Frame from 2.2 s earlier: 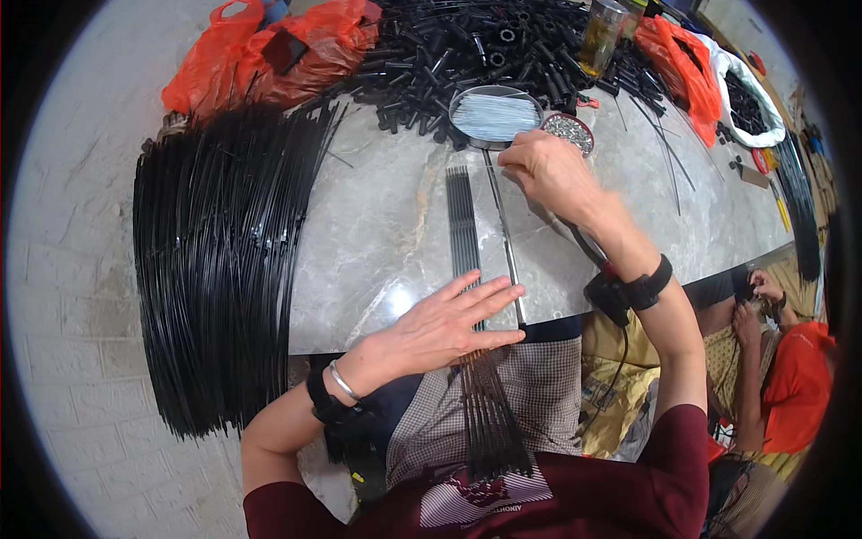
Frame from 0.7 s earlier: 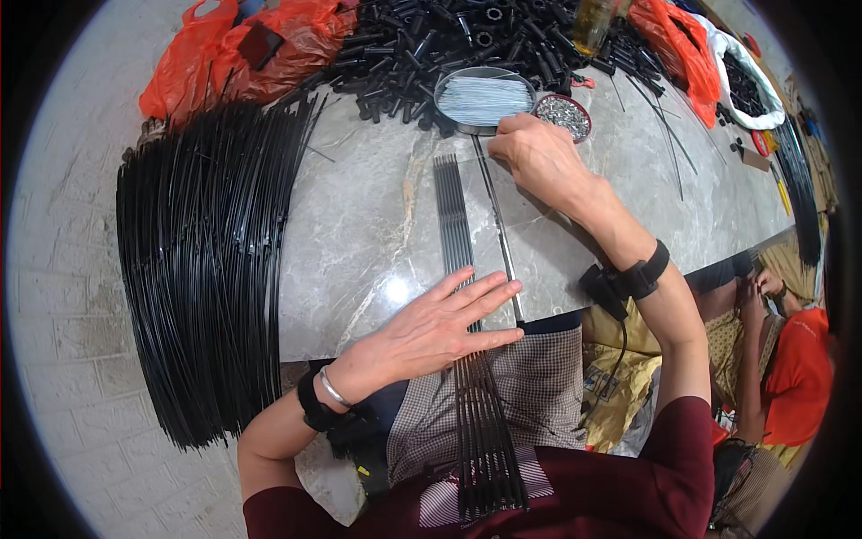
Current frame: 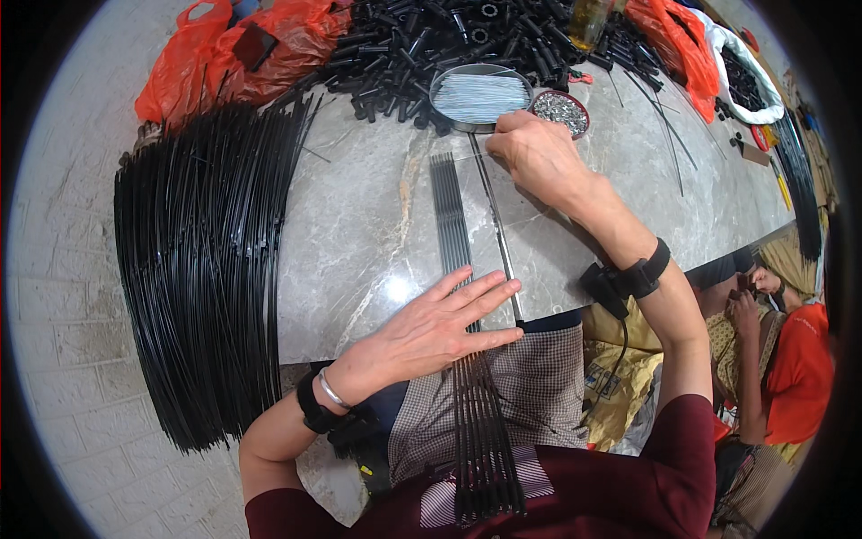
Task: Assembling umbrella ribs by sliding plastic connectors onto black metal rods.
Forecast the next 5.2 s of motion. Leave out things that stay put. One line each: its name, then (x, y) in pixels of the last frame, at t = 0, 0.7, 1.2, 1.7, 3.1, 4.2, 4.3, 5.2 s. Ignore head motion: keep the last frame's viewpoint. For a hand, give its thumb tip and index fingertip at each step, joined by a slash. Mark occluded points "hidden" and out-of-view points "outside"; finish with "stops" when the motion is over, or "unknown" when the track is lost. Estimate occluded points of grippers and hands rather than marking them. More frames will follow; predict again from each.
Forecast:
thin silver wire: (474, 156) (473, 155) (470, 155) (465, 155) (442, 159) (459, 159) (460, 159) (449, 162)
right hand: (511, 152)/(505, 153) (511, 152)/(503, 152) (504, 151)/(502, 152) (498, 153)/(499, 152) (470, 161)/(468, 158) (491, 159)/(488, 153) (495, 158)/(493, 153) (470, 158)/(467, 153)

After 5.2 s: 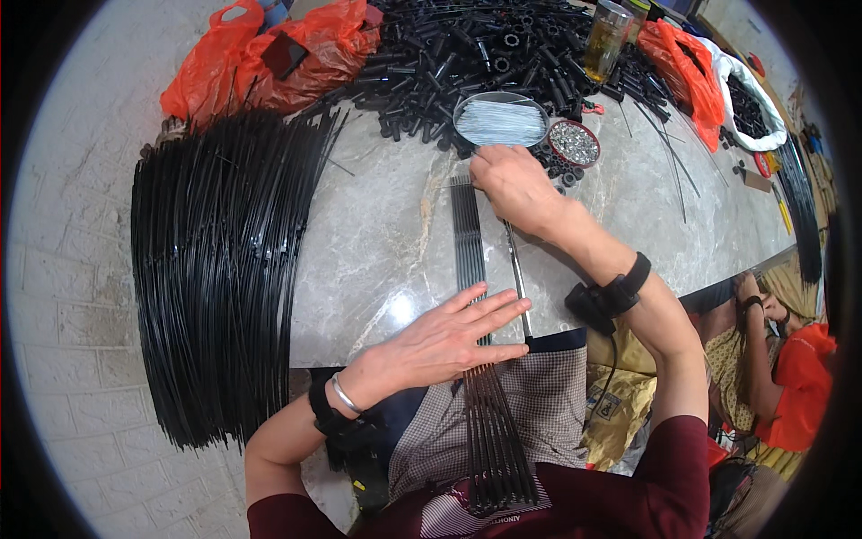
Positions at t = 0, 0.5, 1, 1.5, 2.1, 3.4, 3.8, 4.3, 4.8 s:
small bundle of black umbrella ribs: (477, 334) (478, 335) (453, 349) (455, 348) hidden (456, 347) stops
thin silver wire: (467, 185) (466, 183) (433, 195) stops
thin silver wire: hidden hidden hidden hidden (504, 128) (452, 182) (448, 184) (440, 186) (439, 185)
left hand: (480, 351)/(534, 349) (479, 348)/(535, 348) (456, 368)/(504, 359) (460, 368)/(507, 359) unknown
right hand: (488, 181)/(485, 176) (492, 182)/(483, 177) (463, 237)/(448, 218) (461, 186)/(466, 180) (520, 130)/(520, 130) (491, 177)/(484, 179) (478, 184)/(480, 182) (469, 187)/(467, 184) (472, 184)/(454, 167)

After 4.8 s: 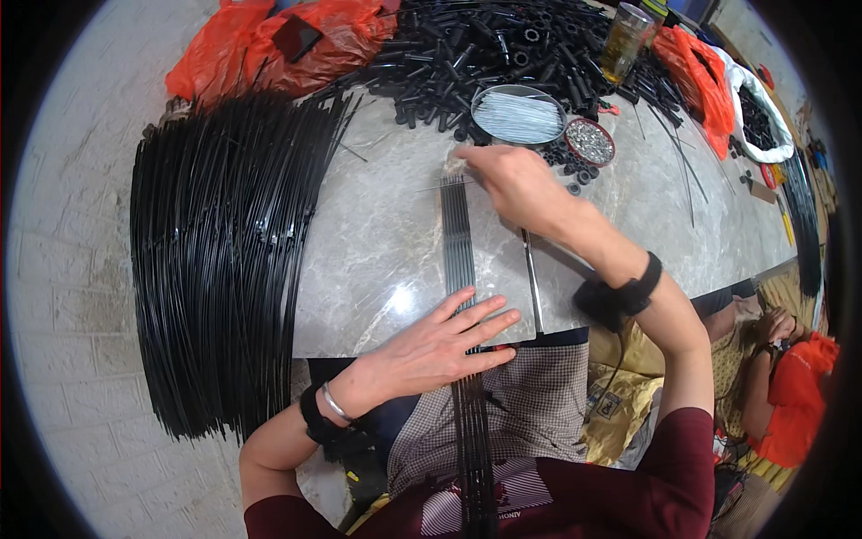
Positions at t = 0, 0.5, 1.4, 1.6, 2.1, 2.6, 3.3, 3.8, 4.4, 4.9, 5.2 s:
small bundle of black umbrella ribs: (463, 339) (464, 337) (467, 343) (469, 344) (468, 340) (467, 345) (465, 376) (456, 394) (471, 389) (470, 400) (481, 405)
thin silver wire: (457, 175) (461, 176) (459, 216) hidden hidden hidden hidden hidden hidden hidden hidden
thin silver wire: hidden hidden hidden hidden hidden hidden hidden hidden (503, 113) (580, 218) (554, 463)
right hand: (487, 176)/(470, 159) (519, 194)/(492, 161) (535, 402)/(484, 271) (476, 421)/(453, 388) (464, 437)/(442, 410) (466, 459)/(447, 442) (475, 468)/(465, 458) (510, 484)/(469, 409) (514, 120)/(514, 117) (598, 232)/(596, 232) (612, 452)/(607, 469)

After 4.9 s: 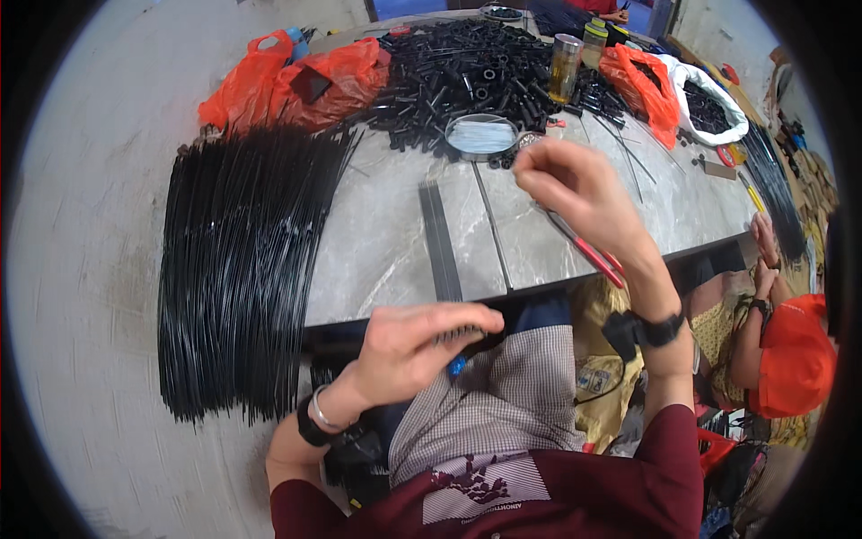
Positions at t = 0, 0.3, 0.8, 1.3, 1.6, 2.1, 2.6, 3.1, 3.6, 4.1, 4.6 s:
small bundle of black umbrella ribs: (450, 299) (457, 296) (455, 301) (458, 307) (457, 307) (446, 304) (462, 271) (485, 309) (553, 361) (613, 393) (463, 379)
thin silver wire: (512, 172) (515, 316) (499, 323) (483, 333) (474, 341) (425, 365) (561, 442) (645, 478) (690, 492) hidden hidden
left hand: (471, 334)/(489, 317) (480, 320)/(497, 305) (475, 325)/(492, 308) (479, 334)/(498, 310) (477, 336)/(495, 308) (474, 344)/(494, 322) (471, 342)/(492, 329) (505, 353)/(517, 336) (462, 346)/(473, 331) (491, 289)/(519, 300) (207, 369)/(236, 348)
right hand: (525, 179)/(526, 182) (567, 316)/(558, 312) (554, 330)/(531, 327) (546, 339)/(530, 327) (535, 336)/(524, 327) (479, 366)/(453, 363) (453, 381)/(431, 360) (517, 330)/(513, 268) (497, 359)/(483, 317) (566, 402)/(562, 376) (471, 442)/(452, 406)

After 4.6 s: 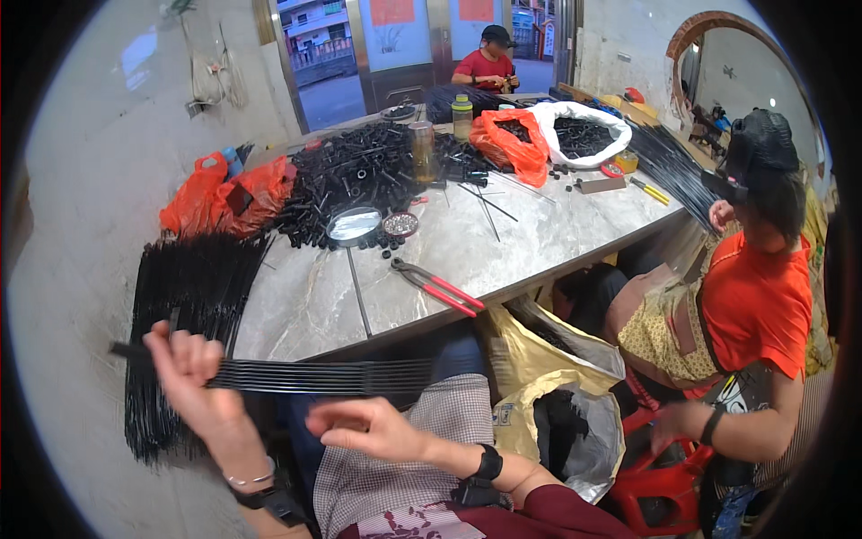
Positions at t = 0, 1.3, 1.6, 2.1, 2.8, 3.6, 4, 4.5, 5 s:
small bundle of black umbrella ribs: (303, 377) (374, 331) (368, 327) (351, 319) (352, 328) (338, 328) (349, 375) (359, 381) (359, 379)
left hand: (147, 335)/(162, 326) (372, 312)/(361, 288) (358, 313)/(343, 288) (352, 313)/(368, 318) (352, 325)/(366, 330) (332, 312)/(355, 322) (330, 331)/(346, 337) (342, 326)/(359, 332) (338, 326)/(340, 317)
right hand: (331, 441)/(312, 411) (369, 377)/(366, 381) (367, 378)/(363, 381) (378, 304)/(379, 287) (359, 302)/(363, 312) (312, 258)/(315, 244) (323, 321)/(313, 340) (351, 377)/(358, 357) (350, 360)/(347, 366)

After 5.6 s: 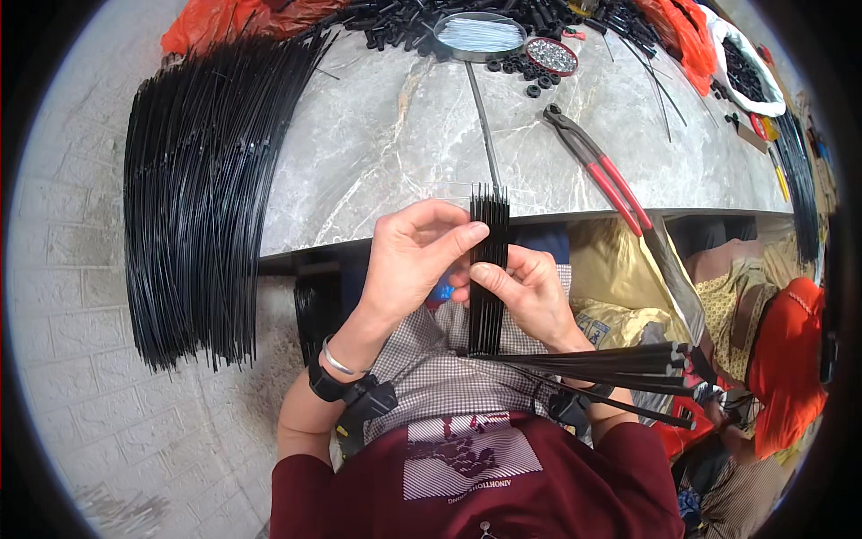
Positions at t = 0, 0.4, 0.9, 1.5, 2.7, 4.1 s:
left hand: (476, 233)/(472, 225) (467, 232)/(463, 224) (474, 246)/(468, 225) (473, 232)/(468, 225) (438, 208)/(440, 202) (459, 237)/(454, 219)

